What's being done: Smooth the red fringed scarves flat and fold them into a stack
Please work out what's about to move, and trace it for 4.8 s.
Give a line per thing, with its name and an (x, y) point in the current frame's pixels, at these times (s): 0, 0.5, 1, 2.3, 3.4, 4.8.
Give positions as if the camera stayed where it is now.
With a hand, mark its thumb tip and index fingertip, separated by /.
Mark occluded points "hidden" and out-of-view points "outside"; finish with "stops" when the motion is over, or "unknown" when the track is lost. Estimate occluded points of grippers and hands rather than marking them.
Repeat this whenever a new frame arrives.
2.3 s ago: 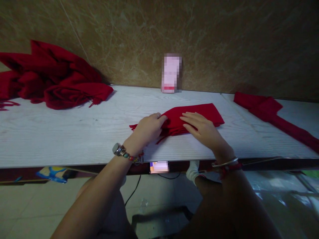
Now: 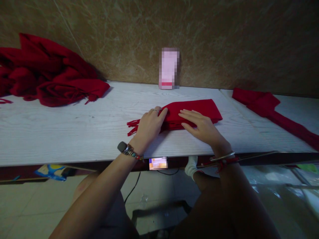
left hand: (157, 118)/(165, 109) (164, 124)/(169, 109) (155, 115)/(161, 111) (159, 120)/(162, 118) (164, 115)/(164, 107) (156, 118)/(155, 122)
right hand: (182, 123)/(174, 115) (182, 123)/(174, 115) (183, 122)/(175, 114) (182, 122)/(175, 113) (179, 116)/(173, 107) (161, 136)/(152, 130)

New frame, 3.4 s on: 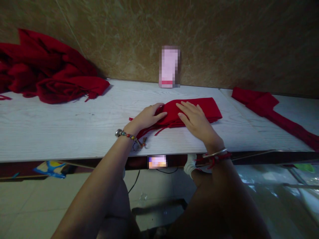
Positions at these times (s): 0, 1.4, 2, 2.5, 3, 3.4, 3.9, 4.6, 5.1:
folded red fringed scarf: (178, 113) (177, 117) (177, 116) (182, 109) (192, 111) (189, 112) stops
left hand: (164, 113)/(164, 105) (156, 116)/(155, 120) (151, 115)/(148, 121) (171, 80)/(174, 86) (176, 112)/(179, 103) (184, 130)/(186, 117) (183, 130)/(184, 119) (179, 130)/(183, 118) (175, 131)/(181, 118)
right hand: (179, 114)/(173, 105) (161, 134)/(152, 128) (157, 128)/(151, 128) (193, 97)/(186, 95) (213, 104)/(215, 98) (190, 109)/(183, 103) (216, 108)/(210, 92) (207, 108)/(201, 103) (199, 107)/(190, 99)

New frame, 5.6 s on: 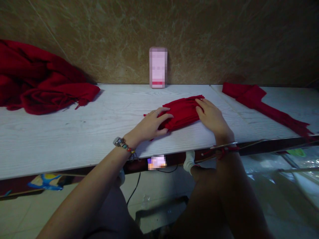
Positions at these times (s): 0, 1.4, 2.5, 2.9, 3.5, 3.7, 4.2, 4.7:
folded red fringed scarf: (179, 114) (111, 124) (114, 118) (111, 116) (110, 119) (116, 120) (118, 121) (106, 119)
left hand: (167, 130)/(173, 119) (111, 127)/(111, 108) (115, 125)/(119, 108) (115, 118)/(117, 112) (118, 129)/(121, 110) (112, 141)/(120, 111) (101, 133)/(115, 111) (103, 122)/(117, 109)
right hand: (197, 107)/(191, 100) (121, 117)/(115, 114) (159, 113)/(154, 110) (152, 126)/(144, 120) (135, 129)/(126, 132) (148, 122)/(140, 122) (154, 128)/(144, 128) (138, 135)/(128, 134)

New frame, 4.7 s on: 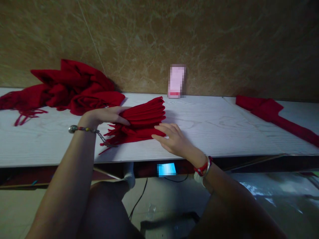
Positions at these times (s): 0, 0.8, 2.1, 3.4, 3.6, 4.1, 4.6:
folded red fringed scarf: (140, 122) (138, 123) (139, 125) (143, 113) (144, 112) (156, 123) (154, 125)
left hand: (133, 124)/(141, 114) (132, 123)/(140, 114) (132, 131)/(138, 115) (118, 116)/(119, 103) (120, 115)/(120, 102) (127, 124)/(128, 116) (133, 135)/(132, 120)
right hand: (160, 139)/(152, 137) (142, 128)/(137, 120) (135, 128)/(133, 131) (175, 120)/(170, 119) (182, 115)/(176, 114) (188, 133)/(182, 134) (183, 126)/(180, 120)

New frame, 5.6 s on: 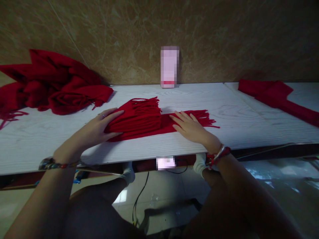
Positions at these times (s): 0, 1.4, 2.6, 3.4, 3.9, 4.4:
folded red fringed scarf: (147, 120) (147, 120) (153, 120) (134, 121) stops
left hand: (121, 130)/(122, 112) (125, 135)/(129, 115) (114, 123)/(119, 111) (69, 125)/(67, 114) unknown
right hand: (172, 125)/(168, 117) (182, 124)/(178, 116) (179, 127)/(174, 120) (215, 119)/(206, 113) (180, 121)/(174, 112) (186, 123)/(180, 115)

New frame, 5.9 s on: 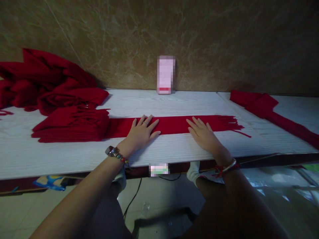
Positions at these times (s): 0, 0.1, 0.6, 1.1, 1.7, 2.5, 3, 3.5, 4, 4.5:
right hand: (189, 128)/(186, 121) (193, 127)/(191, 120) (179, 130)/(174, 122) (206, 123)/(203, 116) (189, 124)/(186, 117) (178, 124)/(176, 116) (193, 124)/(191, 117) (174, 128)/(171, 119) (218, 121)/(219, 117) (172, 127)/(170, 117)

